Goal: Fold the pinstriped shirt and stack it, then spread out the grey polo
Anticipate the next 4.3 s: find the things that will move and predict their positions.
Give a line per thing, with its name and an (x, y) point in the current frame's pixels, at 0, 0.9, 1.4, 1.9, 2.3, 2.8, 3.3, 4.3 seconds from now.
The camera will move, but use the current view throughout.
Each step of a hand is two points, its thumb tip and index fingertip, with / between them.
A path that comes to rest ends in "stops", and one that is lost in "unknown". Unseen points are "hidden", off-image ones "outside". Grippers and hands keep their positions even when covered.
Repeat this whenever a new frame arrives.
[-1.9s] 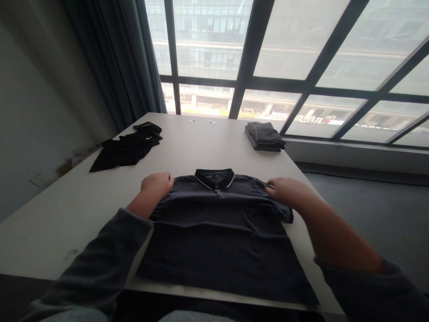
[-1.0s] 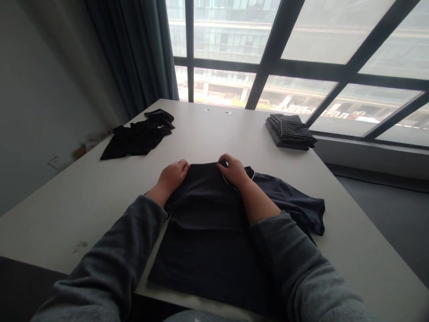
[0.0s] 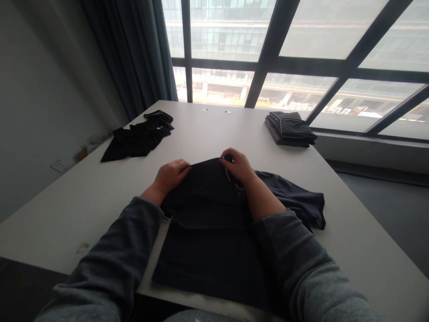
dark grey polo shirt: (220, 234) (233, 226) (240, 236) (226, 222) (215, 220) (215, 217) (213, 214) (236, 219)
left hand: (190, 168)/(191, 169) (195, 137)/(194, 145) (205, 155)/(195, 157) (195, 148)/(193, 146) (188, 150)/(184, 153) (193, 157)/(192, 151) (180, 163)/(178, 154) (231, 158)/(233, 150)
right hand: (221, 159)/(222, 159) (242, 130)/(241, 132) (253, 142)/(252, 139) (223, 141)/(222, 138) (211, 147)/(215, 145) (211, 145)/(215, 142) (211, 144)/(216, 143) (251, 167)/(249, 164)

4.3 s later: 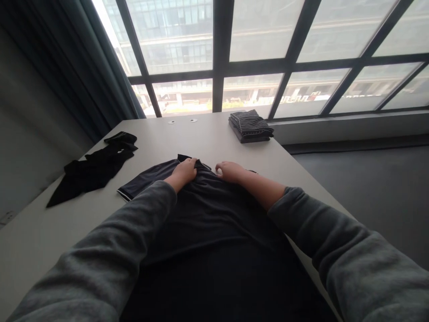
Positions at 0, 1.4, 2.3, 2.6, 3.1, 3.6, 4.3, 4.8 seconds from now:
dark grey polo shirt: (211, 233) (209, 232) (207, 231) (200, 259) (202, 290) stops
left hand: (196, 168)/(197, 160) (192, 170)/(192, 165) (189, 167)/(188, 162) (183, 191)/(187, 168) (182, 229)/(187, 227) (181, 232)/(184, 229) (172, 218)/(176, 215) (164, 219)/(165, 216)
right hand: (217, 174)/(215, 170) (213, 169)/(213, 169) (203, 154)/(201, 150) (199, 194)/(192, 188) (217, 222)/(219, 223) (217, 221)/(213, 215) (219, 215)/(222, 212) (224, 217)/(224, 219)

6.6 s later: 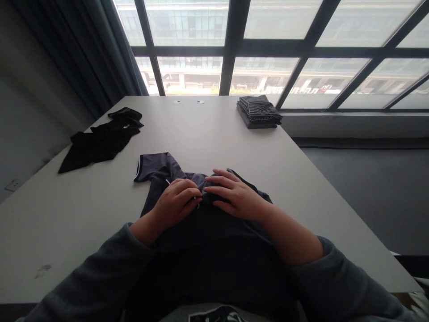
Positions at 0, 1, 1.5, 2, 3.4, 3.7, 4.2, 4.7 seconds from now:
dark grey polo shirt: (211, 241) (210, 240) (210, 238) (209, 244) (207, 238) (206, 239) (206, 244) (215, 264)
left hand: (200, 198)/(202, 198) (195, 194)/(198, 194) (191, 185)/(189, 179) (202, 198)/(199, 193) (176, 180)/(179, 175) (177, 181)/(179, 179) (170, 178)/(174, 178) (141, 167)/(134, 185)
right hand: (214, 201)/(204, 191) (220, 194)/(219, 196) (231, 181)/(228, 182) (208, 203)/(202, 189) (246, 164)/(246, 165) (249, 165)/(249, 165) (264, 161)/(262, 162) (307, 139)/(301, 142)

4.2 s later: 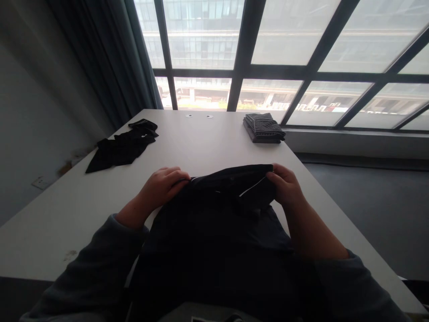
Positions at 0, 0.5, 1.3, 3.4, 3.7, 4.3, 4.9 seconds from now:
dark grey polo shirt: (213, 240) (224, 254) (232, 213) (235, 219) (234, 217) (236, 213) (232, 206)
left hand: (186, 181)/(188, 181) (176, 169)/(165, 183) (181, 148)/(180, 146) (213, 180)/(211, 175) (213, 176)/(211, 172) (224, 173)/(218, 168) (226, 167)/(220, 164)
right hand: (264, 172)/(264, 173) (296, 157)/(293, 159) (283, 132)/(294, 140) (249, 175)/(250, 170) (253, 173)/(253, 168) (246, 171)/(246, 165) (234, 167)/(236, 162)

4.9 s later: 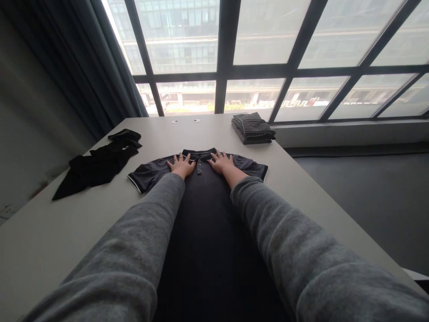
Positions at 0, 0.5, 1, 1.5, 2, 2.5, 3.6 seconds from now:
dark grey polo shirt: (202, 222) (202, 217) (196, 217) (196, 218) (201, 217) (201, 217) (201, 231)
left hand: (197, 161)/(189, 154) (196, 157)/(189, 151) (158, 161)/(154, 157) (154, 170)/(150, 164) (146, 171)/(140, 166) (133, 220)/(132, 205) outside

